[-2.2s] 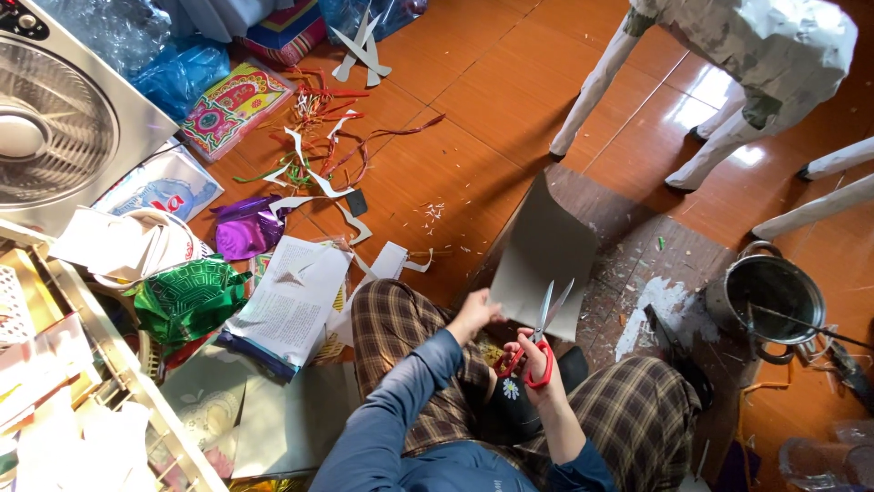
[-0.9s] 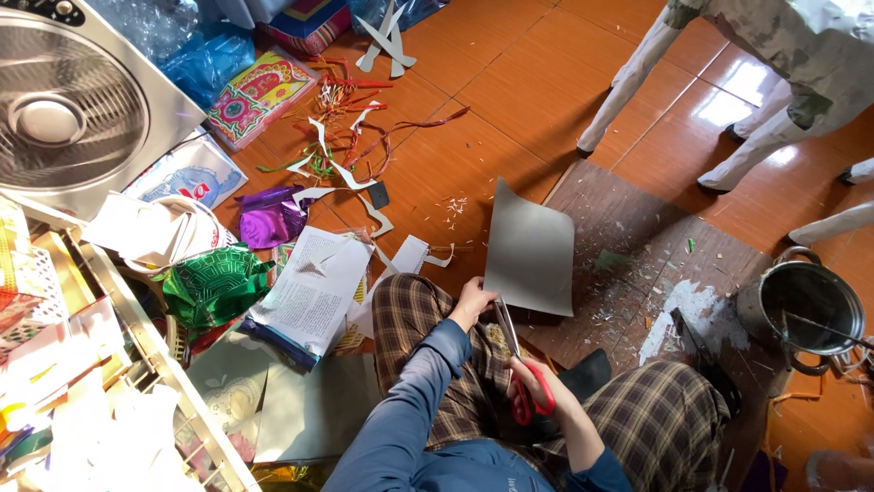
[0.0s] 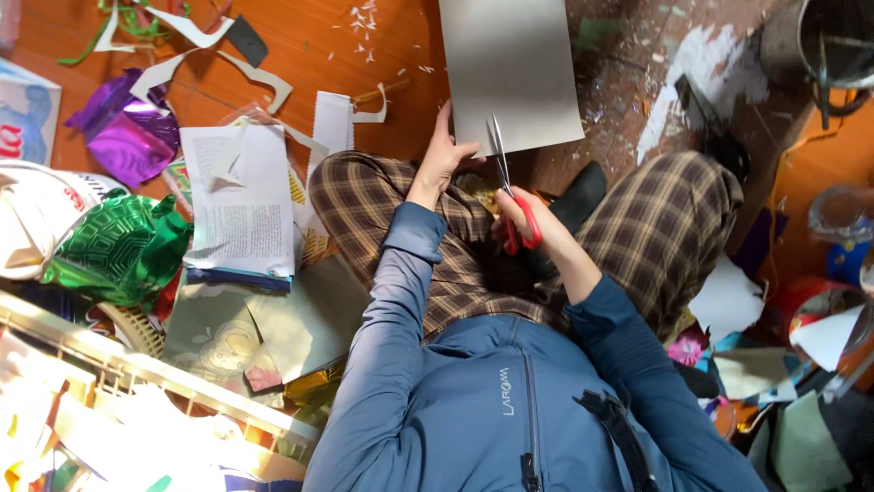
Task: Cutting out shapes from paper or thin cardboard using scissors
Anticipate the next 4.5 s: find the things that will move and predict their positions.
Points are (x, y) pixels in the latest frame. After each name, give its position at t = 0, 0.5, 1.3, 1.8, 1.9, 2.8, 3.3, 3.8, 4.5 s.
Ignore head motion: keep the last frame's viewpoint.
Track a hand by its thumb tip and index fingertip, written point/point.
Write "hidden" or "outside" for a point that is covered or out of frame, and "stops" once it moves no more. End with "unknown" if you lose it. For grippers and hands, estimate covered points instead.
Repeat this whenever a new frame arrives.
red-handled scissors: (508, 191) (511, 187) (506, 171) (510, 143) (513, 143) (528, 112) (473, 143) (463, 134) (448, 155)
grey cardboard sheet: (511, 71) (526, 80) (528, 87) (531, 96) (534, 95) (553, 113) (504, 88) stops
long cardboard strip: hidden hidden hidden hidden hidden (487, 97) (331, 70) (328, 78) outside
left hand: (479, 141)/(446, 95) (490, 146)/(461, 99) (488, 162)/(467, 112) (485, 167)/(465, 120) (486, 167)/(469, 121) (491, 156)/(484, 139) (432, 63)/(418, 68) (432, 86)/(408, 81) (392, 83)/(340, 10)
right hand: (497, 193)/(494, 206) (506, 179)/(497, 191) (501, 162)/(489, 177) (498, 133)/(490, 154) (499, 131)/(493, 151) (522, 101)/(510, 121) (465, 160)/(439, 123) (458, 151)/(430, 127) (437, 178)/(424, 168)

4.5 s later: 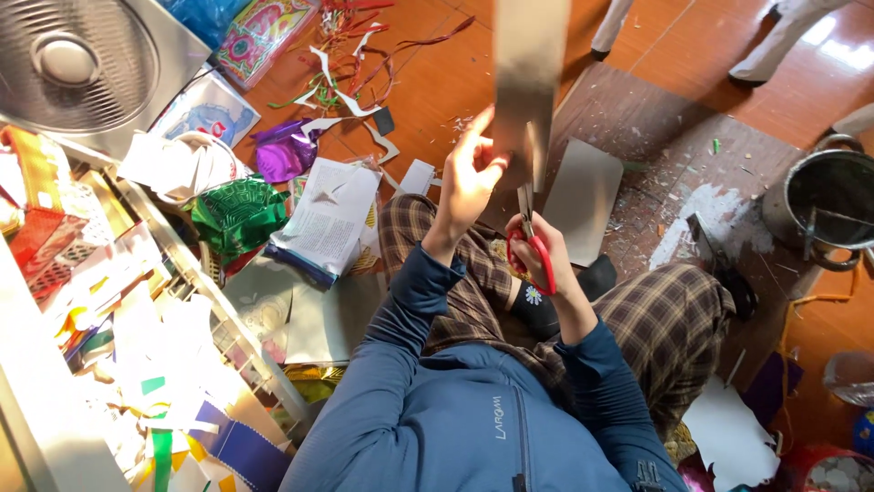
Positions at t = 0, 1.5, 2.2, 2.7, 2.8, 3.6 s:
red-handled scissors: (527, 227) (491, 232) (515, 213) (532, 208) (534, 207) (543, 206)
long cardboard strip: (527, 75) (470, 107) (526, 136) (534, 177) (535, 178) (534, 199)
left hand: (507, 162)/(493, 112) (454, 96)/(458, 120) (507, 145)/(503, 170) (528, 175)/(518, 194) (530, 175)/(523, 198) (531, 186)/(524, 206)
right hand: (513, 241)/(506, 231) (488, 234)/(470, 233) (511, 215)/(496, 223) (526, 201)/(514, 214) (526, 202)/(518, 217) (539, 207)/(526, 223)

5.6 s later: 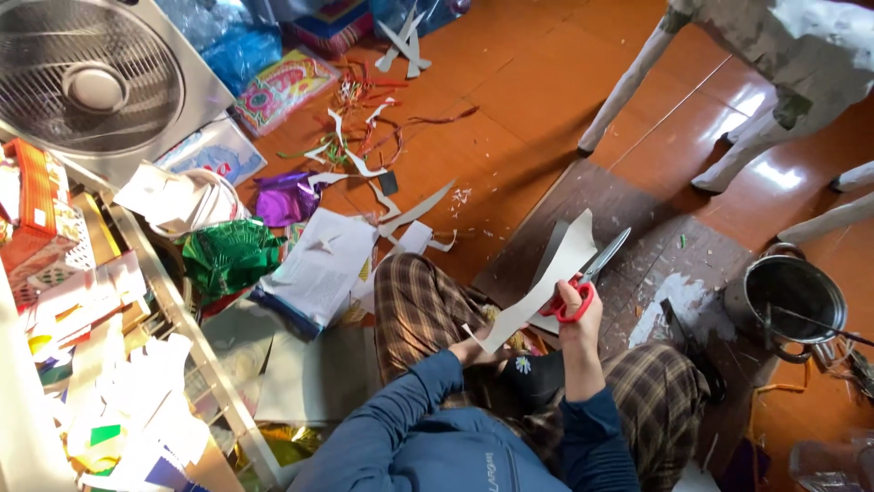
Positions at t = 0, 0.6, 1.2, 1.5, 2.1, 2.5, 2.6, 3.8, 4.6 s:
red-handled scissors: (583, 279) (600, 290) (563, 278) (563, 277) (553, 285) (552, 280) (551, 279) (504, 284) (511, 288)
long cardboard strip: (538, 290) (525, 282) (472, 278) (469, 275) (464, 278) (463, 279) (460, 277) (441, 255) (447, 256)
left hand: (513, 323)/(523, 323) (517, 297)/(522, 282) (521, 296)/(513, 284) (521, 297)/(511, 280) (525, 295)/(515, 279) (524, 295)/(517, 286) (523, 295)/(514, 286) (507, 245)/(504, 251) (514, 265)/(497, 253)
right hand: (562, 279)/(573, 276) (581, 281)/(593, 285) (542, 281)/(552, 287) (538, 280)/(549, 285) (529, 286)/(537, 293) (529, 284)/(535, 289) (526, 280)/(533, 286) (492, 292)/(488, 279) (497, 298)/(496, 289)

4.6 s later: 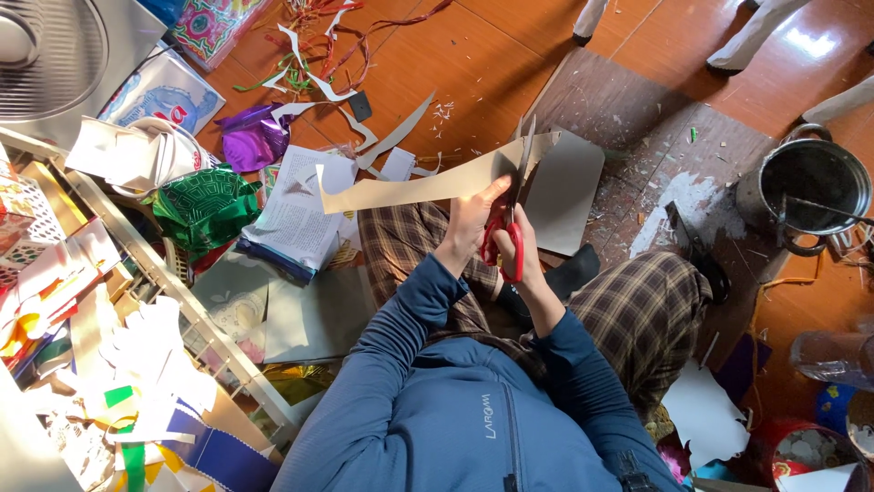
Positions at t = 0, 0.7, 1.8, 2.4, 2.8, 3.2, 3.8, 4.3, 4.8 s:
red-handled scissors: (512, 212) (506, 215) (499, 236) (486, 239) (490, 228) (498, 215) (515, 218) (534, 203) (532, 209)
long cardboard strip: (440, 183) (466, 106) (453, 120) (461, 134) (472, 139) (488, 154) (507, 192) (514, 208) (505, 214)
left hand: (514, 185)/(496, 173) (486, 159)/(474, 141) (461, 122)/(457, 106) (452, 110)/(475, 105) (464, 120)/(468, 128) (485, 135)/(488, 147) (510, 165)/(509, 188) (525, 187)/(517, 204) (520, 183)/(524, 203)
right hand: (498, 224)/(496, 214) (498, 237)/(490, 227) (496, 251)/(485, 239) (474, 247)/(463, 246) (472, 240)/(471, 244) (478, 233)/(479, 229) (500, 226)/(500, 224) (529, 202)/(520, 214) (524, 210)/(517, 219)

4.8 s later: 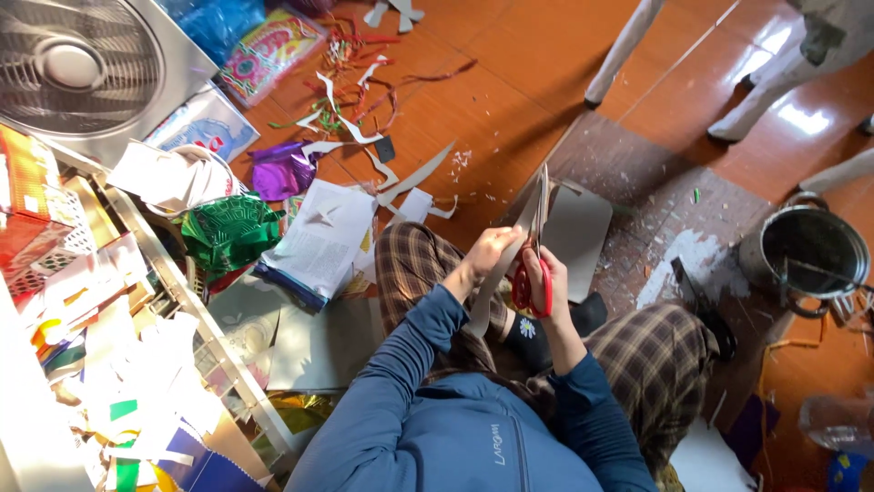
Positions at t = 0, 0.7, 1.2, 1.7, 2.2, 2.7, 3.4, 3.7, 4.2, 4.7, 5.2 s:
red-handled scissors: (534, 249) (554, 250) (602, 242) (606, 248) (602, 248) (613, 269) (594, 293) (592, 293) (584, 303) (577, 306) (570, 304)
long cardboard strip: (508, 253) (531, 245) (525, 235) (350, 66) (457, 227) (441, 195) (434, 202) (428, 202) (424, 210) stops
thin jagged cardboard scrap: hidden hidden hidden (320, 90) (323, 216) stops
left hand: (523, 225)/(526, 243) (535, 252)/(525, 263) (529, 249)/(526, 258) (339, 97)/(338, 92) (445, 232)/(445, 224) (425, 213)/(424, 207) (429, 214)/(419, 208) (426, 214)/(414, 214) (415, 220)/(408, 212) (420, 224)/(416, 220) (418, 217)/(416, 216)
right hand: (526, 250)/(519, 258) (542, 248)/(540, 258) (601, 236)/(587, 240) (600, 241)/(586, 245) (599, 246)/(588, 251) (612, 261)/(601, 265) (592, 286)/(578, 291) (590, 288)/(575, 293) (581, 299)/(566, 304) (574, 300)/(560, 307) (568, 300)/(555, 307)

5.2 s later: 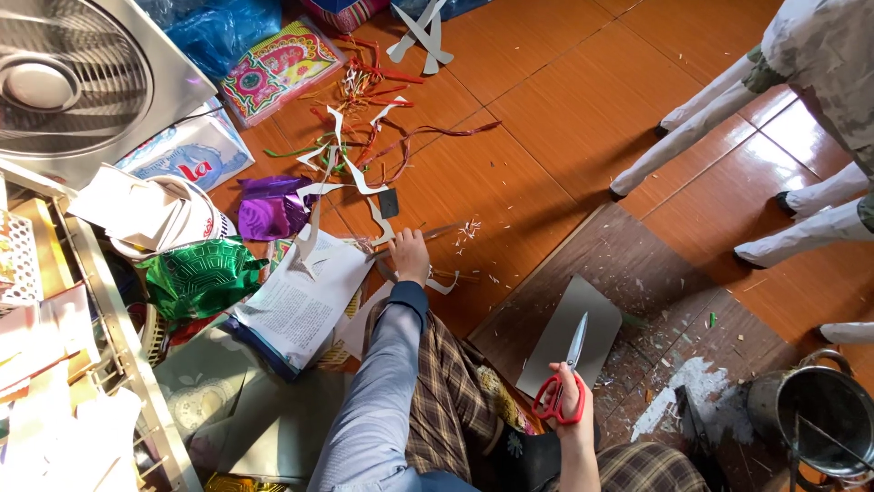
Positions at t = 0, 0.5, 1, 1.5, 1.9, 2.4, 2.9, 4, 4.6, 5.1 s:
red-handled scissors: (568, 366) (564, 366) (582, 361) (599, 374) (591, 407) (695, 437) (673, 430) (559, 376) (499, 364) (508, 358)
grey cardboard sheet: (569, 342) (569, 342) (569, 342) (569, 342) (569, 342) (569, 342) (623, 388) (488, 249) (499, 255) (544, 288)
long cardboard strip: (426, 235) (460, 230) (490, 219) hidden hidden hidden hidden (459, 46) hidden hidden
blade-shaped cardboard cutout: (426, 238) (462, 231) (492, 216) hidden hidden hidden hidden hidden hidden hidden
left hand: (420, 236)/(417, 234) (447, 242)/(452, 222) (475, 226)/(482, 213) (476, 252)/(485, 242) (513, 398)/(512, 394) (507, 360)/(507, 344) (541, 378)/(523, 334) (479, 254)/(455, 227) (473, 261)/(427, 219) (492, 279)/(461, 229)
right hand: (568, 364)/(552, 366) (563, 361)/(547, 362) (580, 357)/(567, 359) (595, 371)/(581, 370) (590, 402)/(579, 397) (708, 436)/(686, 420) (686, 428)/(666, 412) (550, 379)/(538, 361) (483, 380)/(483, 345) (490, 371)/(490, 341)

